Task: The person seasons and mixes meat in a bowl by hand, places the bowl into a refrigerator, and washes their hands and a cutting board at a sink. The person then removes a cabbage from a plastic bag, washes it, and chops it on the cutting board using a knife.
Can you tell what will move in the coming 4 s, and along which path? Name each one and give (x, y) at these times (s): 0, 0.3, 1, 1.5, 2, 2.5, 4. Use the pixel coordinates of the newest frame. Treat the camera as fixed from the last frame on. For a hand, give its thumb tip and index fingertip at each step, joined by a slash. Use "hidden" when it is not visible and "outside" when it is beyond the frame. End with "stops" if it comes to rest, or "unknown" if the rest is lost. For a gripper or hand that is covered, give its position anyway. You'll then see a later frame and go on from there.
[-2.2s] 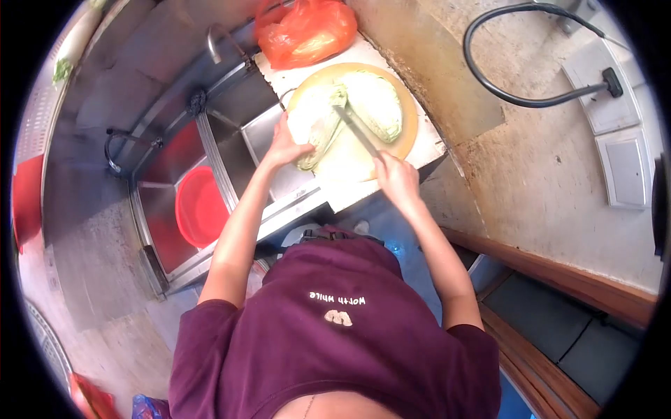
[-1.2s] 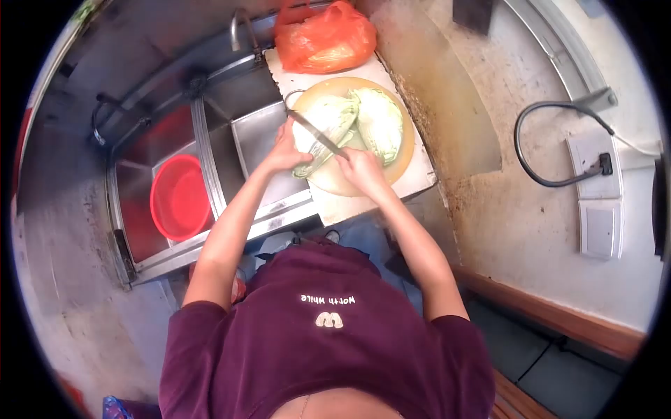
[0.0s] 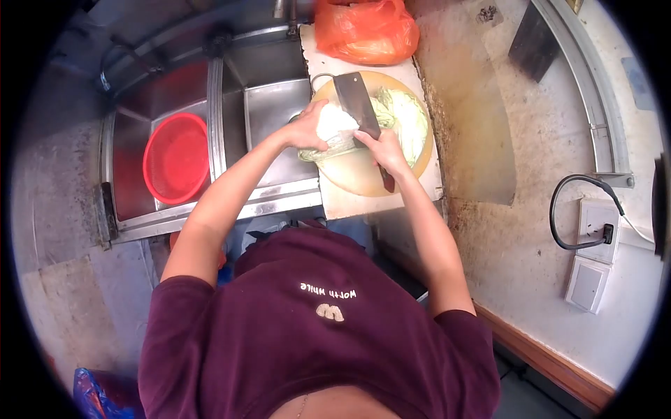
cleaver with wooden handle: (359, 107) (361, 106) (359, 106) (362, 112) (372, 122) (357, 116) (364, 137)
napa cabbage half: (335, 129) (335, 128) (337, 126) (341, 130) (346, 132) (340, 128) (328, 141)
left hand: (324, 146)/(325, 99) (322, 147)/(324, 99) (326, 144)/(321, 98) (330, 147)/(334, 102) (349, 142)/(335, 122) (345, 137)/(329, 120) (332, 182)/(336, 172)
right hand: (357, 135)/(361, 140) (362, 133)/(367, 142) (362, 118)/(355, 140) (373, 125)/(369, 153) (385, 135)/(383, 157) (364, 131)/(360, 149) (376, 147)/(374, 170)

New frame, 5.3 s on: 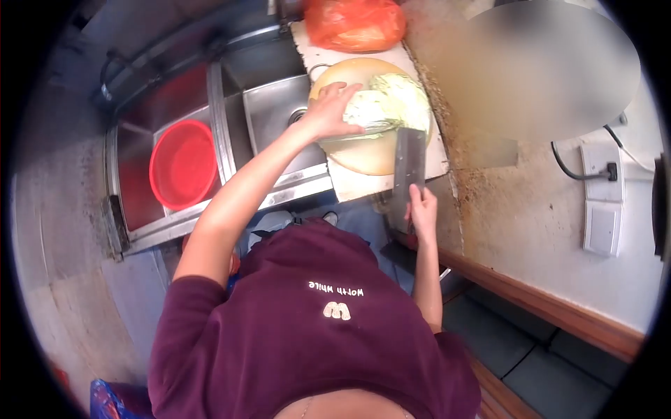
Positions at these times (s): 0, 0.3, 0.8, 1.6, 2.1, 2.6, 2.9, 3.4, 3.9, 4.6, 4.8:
cleaver with wooden handle: (409, 168) (404, 164) (392, 123) (401, 100) (368, 73) (373, 80) (374, 92) (378, 107) (377, 104) (376, 125) (374, 125)
napa cabbage half: (362, 111) (359, 111) (358, 111) (359, 108) (357, 108) (360, 108) (358, 103) (358, 102) (354, 93) (353, 98) (336, 93)
napa cabbage half: (408, 102) (408, 102) (419, 89) stops
left hand: (360, 130)/(359, 85) (359, 121)/(355, 81) (357, 106)/(329, 84) (357, 103)/(345, 94) (360, 111)/(337, 95) (361, 117)/(335, 95) (361, 117)/(338, 97) (360, 110)/(341, 92) (370, 85)/(337, 76) (359, 82)/(336, 74) (327, 78)/(326, 78)
right hand: (413, 185)/(408, 195) (411, 183)/(411, 189) (396, 141)/(397, 146) (401, 122)/(400, 131) (373, 93)/(377, 95) (382, 93)/(383, 105) (371, 103)/(376, 112) (380, 121)/(386, 133) (377, 120)/(382, 124) (379, 153)/(383, 158) (381, 158)/(383, 160)

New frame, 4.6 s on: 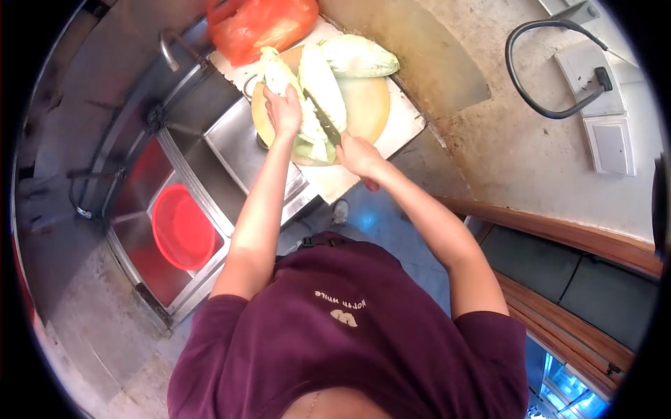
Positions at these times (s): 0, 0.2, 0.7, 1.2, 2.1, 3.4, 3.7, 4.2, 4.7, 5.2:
cleaver with wooden handle: (324, 122) (325, 119) (292, 88) (315, 62) (310, 111) (306, 109) (302, 110) (304, 101) (301, 108) (302, 116)
napa cabbage half: (292, 103) (276, 105) (273, 108) (271, 114) (288, 139) (289, 136) (289, 131) (288, 129) (287, 130) (282, 135)
napa cabbage wedge: (323, 87) (323, 87) (323, 82) (329, 67) stops
loose green cabbage leaf: (317, 152) (317, 152) (317, 152) (328, 119) (337, 95) stops
left hand: (290, 86)/(266, 87) (259, 97)/(260, 95) (254, 96)/(263, 98) (249, 99)/(264, 107) (285, 112)/(295, 123) (283, 107)/(284, 113) (296, 123)/(291, 113) (297, 124)/(293, 115) (294, 124)/(288, 118) (287, 129)/(282, 120)
right hand: (339, 149)/(347, 150) (346, 150)/(350, 148) (310, 112)/(317, 109) (338, 80)/(344, 77) (336, 139)/(340, 135) (332, 139)/(336, 131) (332, 145)/(334, 141) (331, 126)/(333, 124) (327, 133)/(329, 130) (322, 142)/(329, 142)

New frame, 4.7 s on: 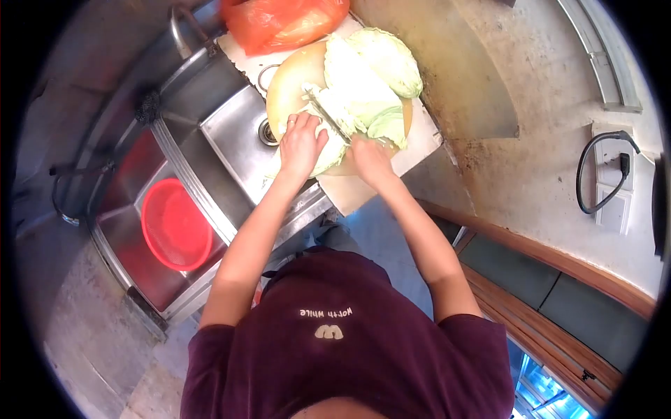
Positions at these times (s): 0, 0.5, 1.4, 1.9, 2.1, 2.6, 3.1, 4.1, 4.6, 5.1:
cleaver with wooden handle: (328, 116) (327, 125) (340, 148) (322, 115) (343, 126) (329, 116) (331, 119) (340, 134) (328, 113) (324, 116)
napa cabbage half: (313, 141) (310, 148) (314, 143) (322, 145) (329, 139) (323, 138) (322, 140) (321, 134) stops
left hand: (322, 136)/(316, 128) (317, 142)/(312, 131) (321, 139)/(312, 133) (323, 155)/(319, 137) (331, 148)/(326, 135) (333, 144)/(327, 134) (331, 145)/(328, 136) (335, 140)/(324, 129) (332, 133)/(325, 124) (331, 137)/(326, 130)
right hand: (355, 148)/(356, 144) (348, 156)/(354, 156) (370, 176)/(372, 175) (348, 143)/(353, 145) (373, 157)/(374, 155) (358, 147)/(358, 146) (357, 149)/(360, 151) (373, 167)/(377, 169) (356, 140)/(360, 143) (346, 147)/(351, 151)

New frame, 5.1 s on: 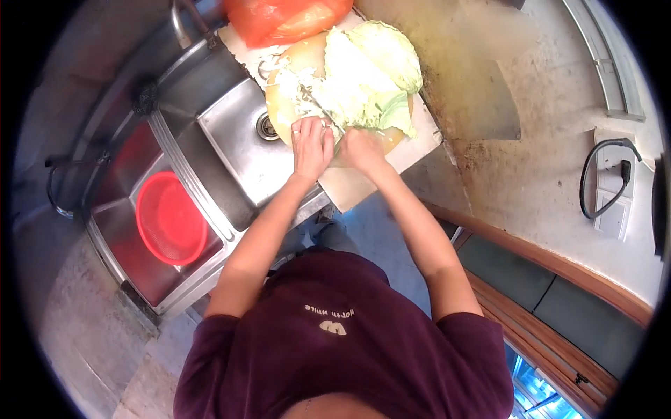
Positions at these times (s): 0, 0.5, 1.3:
cleaver with wooden handle: (324, 111) (323, 119) (322, 143)
napa cabbage half: (319, 128) (317, 132) (311, 148)
left hand: (331, 133)/(326, 125) (323, 134)/(322, 124) (316, 148)/(309, 137)
right hand: (345, 143)/(350, 147) (344, 145)/(348, 146) (353, 178)/(357, 178)

